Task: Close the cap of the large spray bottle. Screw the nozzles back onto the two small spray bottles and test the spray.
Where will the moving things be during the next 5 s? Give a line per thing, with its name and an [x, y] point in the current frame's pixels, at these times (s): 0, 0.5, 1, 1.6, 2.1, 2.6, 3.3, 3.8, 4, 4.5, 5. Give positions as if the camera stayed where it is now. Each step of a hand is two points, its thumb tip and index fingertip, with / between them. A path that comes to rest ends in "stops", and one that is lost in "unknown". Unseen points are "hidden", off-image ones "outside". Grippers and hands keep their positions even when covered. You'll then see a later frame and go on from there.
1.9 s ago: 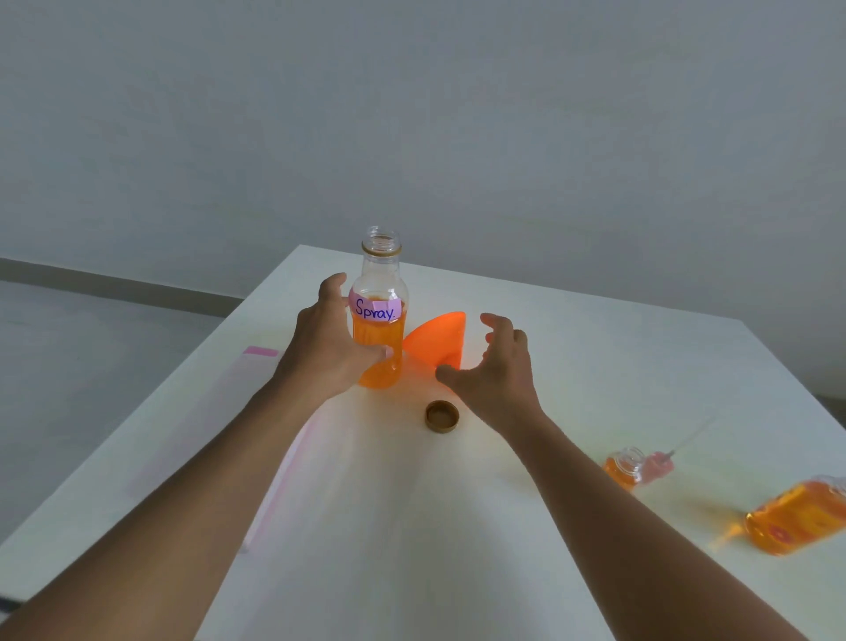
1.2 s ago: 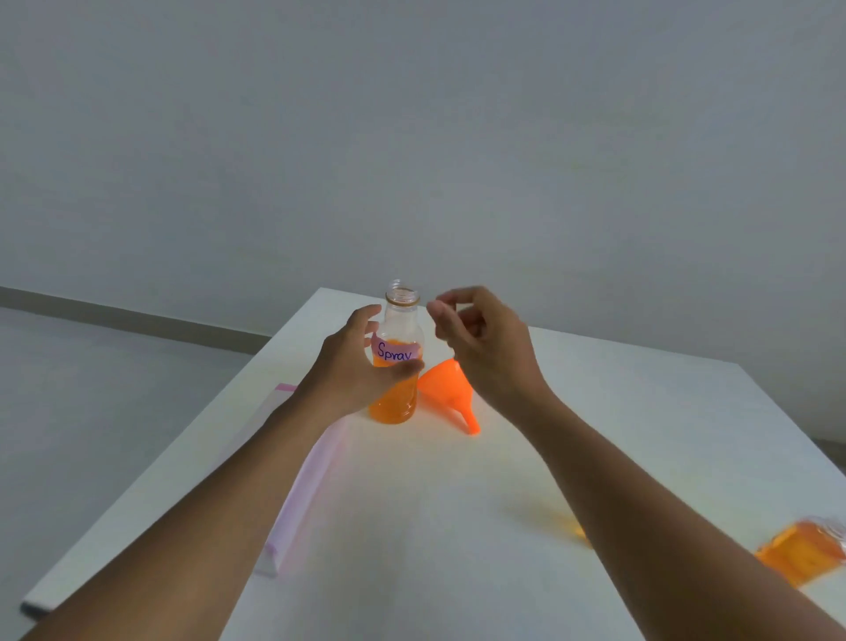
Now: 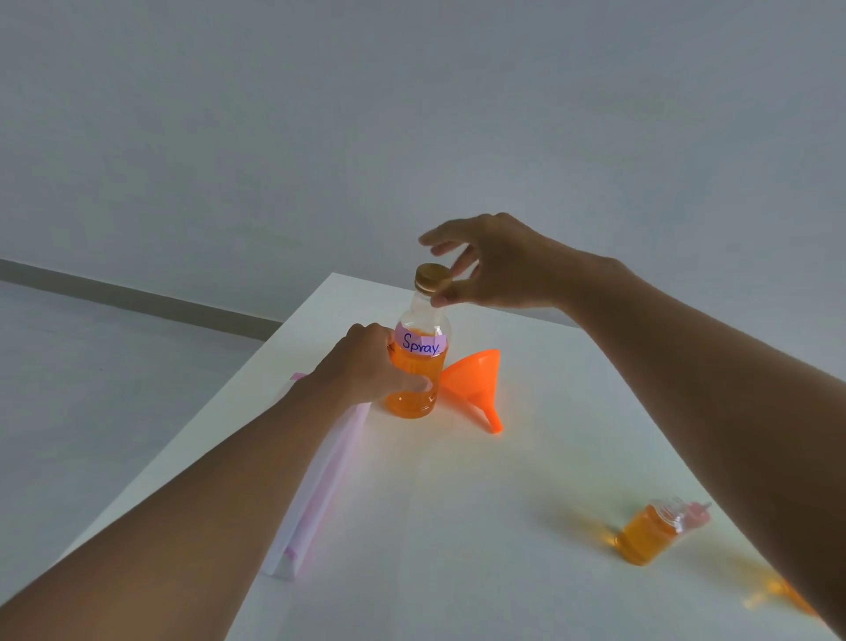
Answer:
small plain spray bottle: [650, 533] [650, 533] [650, 533] [650, 533] [650, 533] [650, 533] [650, 533] [646, 519] [639, 511] [632, 509] [659, 529]
pink spray nozzle: [695, 514] [695, 514] [695, 514] [695, 514] [695, 514] [695, 514] [695, 514] [739, 489] [797, 492] [842, 527] [761, 520]
left hand: [435, 384]/[404, 348] [432, 383]/[401, 345] [431, 386]/[400, 344] [431, 388]/[397, 348] [446, 401]/[400, 352] [467, 435]/[439, 406] [698, 561]/[650, 491] [678, 548]/[657, 509] [675, 534]/[647, 493] [667, 531]/[636, 487] [697, 559]/[664, 503]
right hand: [428, 300]/[420, 249] [428, 280]/[422, 268] [423, 280]/[441, 285] [429, 283]/[456, 277] [449, 285]/[473, 251] [711, 402]/[665, 351] [678, 523]/[706, 513] [724, 477]/[720, 490] [793, 472]/[776, 491] [809, 499]/[805, 527] [730, 518]/[728, 503]

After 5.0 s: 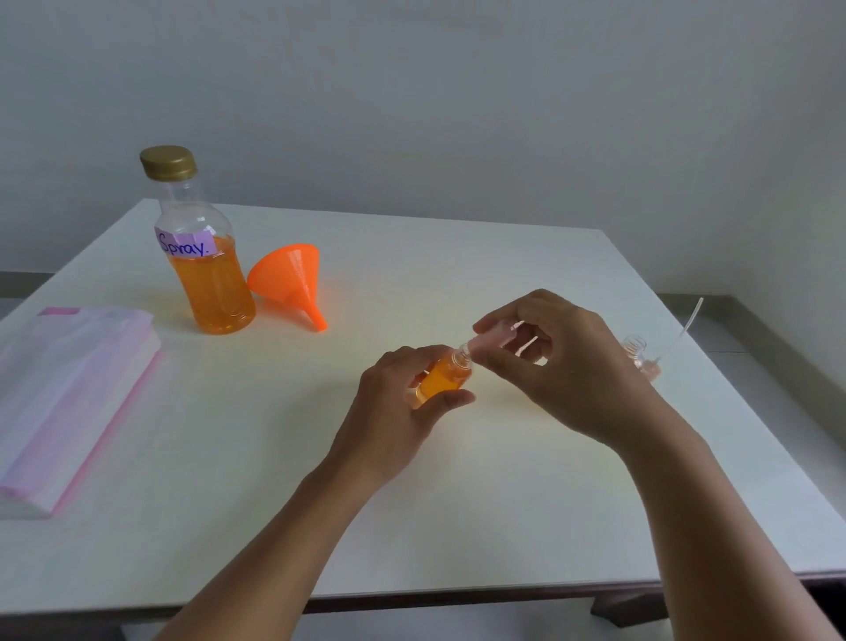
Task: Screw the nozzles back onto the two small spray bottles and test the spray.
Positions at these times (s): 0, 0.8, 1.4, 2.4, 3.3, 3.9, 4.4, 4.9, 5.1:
pink spray nozzle: [492, 340] [499, 345] [490, 352] [502, 358] [432, 332] [445, 342] stops
flower-patterned spray bottle: [632, 352] [632, 352] [632, 352] [632, 352] [632, 352] [632, 352] [632, 352] [598, 393] [560, 412]
pale pink spray nozzle: [649, 370] [649, 370] [649, 370] [649, 370] [649, 370] [649, 370] [649, 370] [690, 360] [719, 358]
small clear nozzle cover: hidden hidden hidden hidden [433, 318] [448, 327] stops
left hand: [470, 392]/[453, 353] [472, 395]/[463, 356] [465, 397]/[455, 357] [479, 403]/[462, 360] [460, 378]/[431, 349] [482, 470]/[462, 443] [647, 423]/[594, 357] [608, 404]/[589, 364] [571, 428]/[553, 377]
right hand: [478, 347]/[479, 335] [472, 344]/[499, 366] [478, 358]/[479, 339] [470, 345]/[501, 380] [494, 378]/[507, 357] [609, 464]/[599, 447] [623, 386]/[658, 367] [680, 361]/[682, 354] [701, 367]/[690, 349]

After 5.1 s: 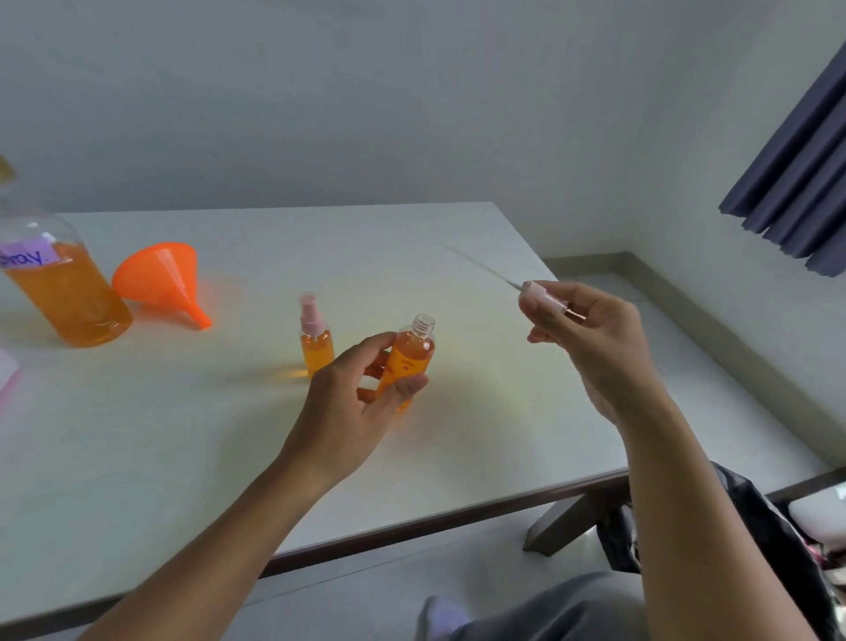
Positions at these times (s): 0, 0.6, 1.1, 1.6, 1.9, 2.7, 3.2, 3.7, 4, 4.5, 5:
flower-patterned spray bottle: [406, 363] [375, 373] [381, 380] [400, 387] [409, 388] [408, 382] [413, 379] [411, 375] [415, 380] [433, 368] [416, 356]
pale pink spray nozzle: [541, 297] [526, 323] [509, 332] [463, 347] [470, 349] [461, 346] [464, 341] [461, 335] [459, 334] [462, 306] [439, 299]
clear nozzle cover: hidden [545, 321] [527, 329] [478, 339] [476, 338] [473, 336] [475, 331] [472, 325] [470, 325] [469, 292] [445, 286]
left hand: [422, 377]/[409, 336] [399, 389]/[380, 339] [404, 397]/[388, 347] [421, 401]/[412, 353] [425, 400]/[418, 352] [427, 393]/[419, 348] [432, 388]/[423, 345] [434, 389]/[422, 343] [443, 395]/[423, 353] [443, 386]/[440, 346] [445, 378]/[427, 335]
right hand: [524, 307]/[524, 294] [518, 348]/[511, 315] [497, 352]/[494, 323] [456, 364]/[445, 343] [438, 345]/[463, 364] [449, 353]/[465, 343] [453, 361]/[453, 318] [453, 354]/[449, 319] [446, 343]/[443, 336] [460, 320]/[447, 307] [435, 308]/[428, 294]

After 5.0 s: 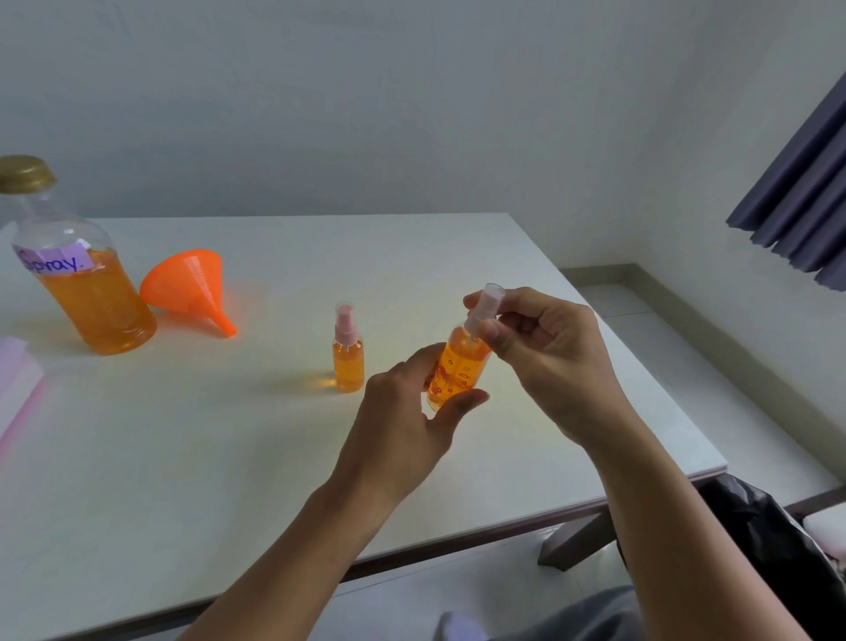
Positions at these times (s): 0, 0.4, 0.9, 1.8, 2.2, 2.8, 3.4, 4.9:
flower-patterned spray bottle: [459, 367] [443, 386] [433, 393] [428, 397] [432, 379] [435, 357] [435, 341] [236, 371]
pale pink spray nozzle: [484, 311] [476, 333] [470, 349] [427, 339] [432, 327] [440, 314] [443, 313] [235, 326]
clear nozzle cover: [490, 297] [486, 320] [551, 286] [525, 347] [522, 345] [532, 344] [552, 338] [239, 307]
left hand: [487, 390]/[465, 346] [479, 403]/[451, 346] [461, 413]/[443, 357] [454, 408]/[436, 319] [469, 359]/[437, 299] [461, 336]/[443, 292] [456, 318]/[447, 305] [269, 353]/[249, 358]
right hand: [480, 320]/[472, 305] [474, 335]/[474, 331] [537, 285]/[524, 292] [505, 350]/[518, 359] [503, 348]/[515, 356] [514, 346]/[522, 351] [536, 339]/[539, 340] [436, 311]/[427, 282]

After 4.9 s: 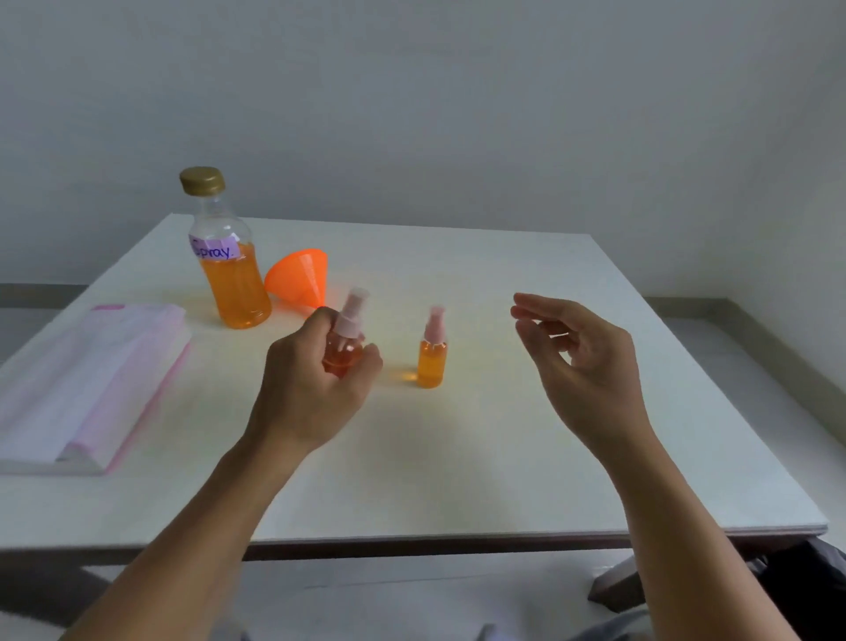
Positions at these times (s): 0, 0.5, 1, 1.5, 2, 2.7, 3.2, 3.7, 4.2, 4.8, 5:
small plain spray bottle: [431, 362] [431, 362] [431, 362] [428, 362] [440, 377] [444, 373] [448, 364] [474, 347] [467, 346] [436, 371] [410, 380]
pink spray nozzle: [435, 328] [435, 328] [435, 328] [439, 326] [464, 357] [464, 331] [464, 330] [491, 320] [488, 316] [461, 344] [433, 348]
flower-patterned spray bottle: [342, 354] [220, 332] [214, 331] [226, 339] stops
pale pink spray nozzle: [350, 316] [209, 294] stops
clear nozzle cover: [356, 300] [204, 280] stops
small clear nozzle cover: [438, 315] [438, 315] [438, 315] [443, 315] [493, 323] [558, 334] [566, 342] [577, 335] [556, 308] [474, 336] [447, 335]
left hand: [374, 342]/[357, 344] [246, 314]/[218, 312] [257, 319]/[214, 295] [394, 371]/[367, 307] [468, 383]/[460, 342] [470, 363]/[460, 323] [468, 349]/[476, 307] [492, 328]/[495, 319] [504, 331]/[476, 322] [477, 381]/[447, 345] [449, 384]/[425, 349]
right hand: [523, 321]/[517, 294] [474, 328]/[465, 305] [432, 316]/[447, 296] [436, 319]/[439, 318] [466, 343]/[469, 355] [545, 332]/[539, 335] [554, 341]/[551, 338] [567, 332]/[564, 327] [554, 317]/[558, 292] [479, 337]/[464, 331] [449, 339]/[444, 309]

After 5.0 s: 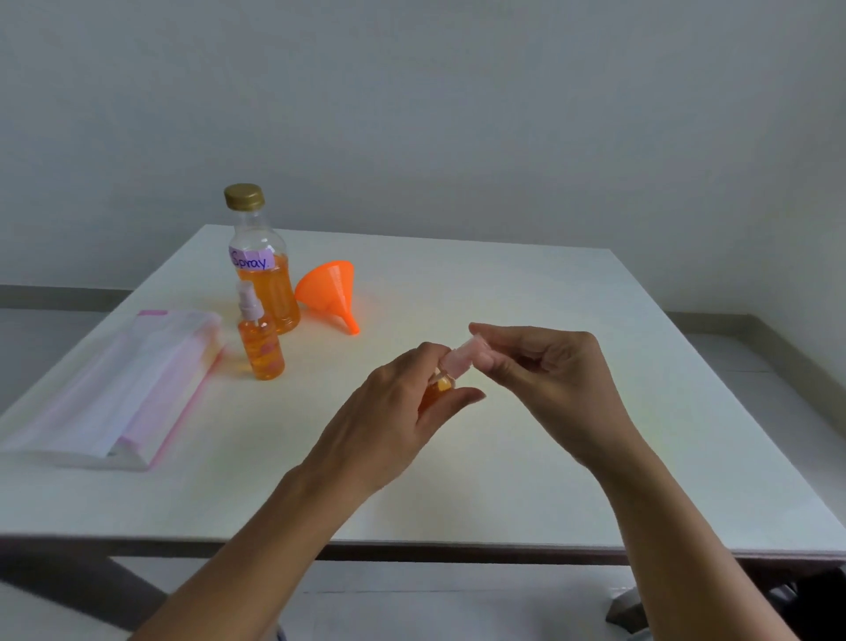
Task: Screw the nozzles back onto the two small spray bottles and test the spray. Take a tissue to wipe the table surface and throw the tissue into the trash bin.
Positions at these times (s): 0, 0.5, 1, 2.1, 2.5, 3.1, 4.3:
small plain spray bottle: [436, 390] [247, 397] stops
pink spray nozzle: [460, 359] [240, 359] [233, 363] stops
small clear nozzle cover: [475, 348] [238, 345] [227, 349] stops
white tissue sheet: [112, 381] [112, 381] [112, 381] [312, 465] [432, 434] [518, 408] [490, 354]
left hand: [476, 395]/[452, 360] [275, 377]/[257, 360] [160, 382]/[163, 355] [293, 415]/[331, 410] [392, 358]/[414, 363] [462, 385]/[458, 410] [397, 376]/[377, 416]
right hand: [477, 352]/[471, 322] [448, 387]/[452, 343] [428, 417]/[412, 402] [351, 475]/[346, 363] [448, 446]/[445, 443] [546, 376]/[560, 338] [438, 361]/[450, 343]

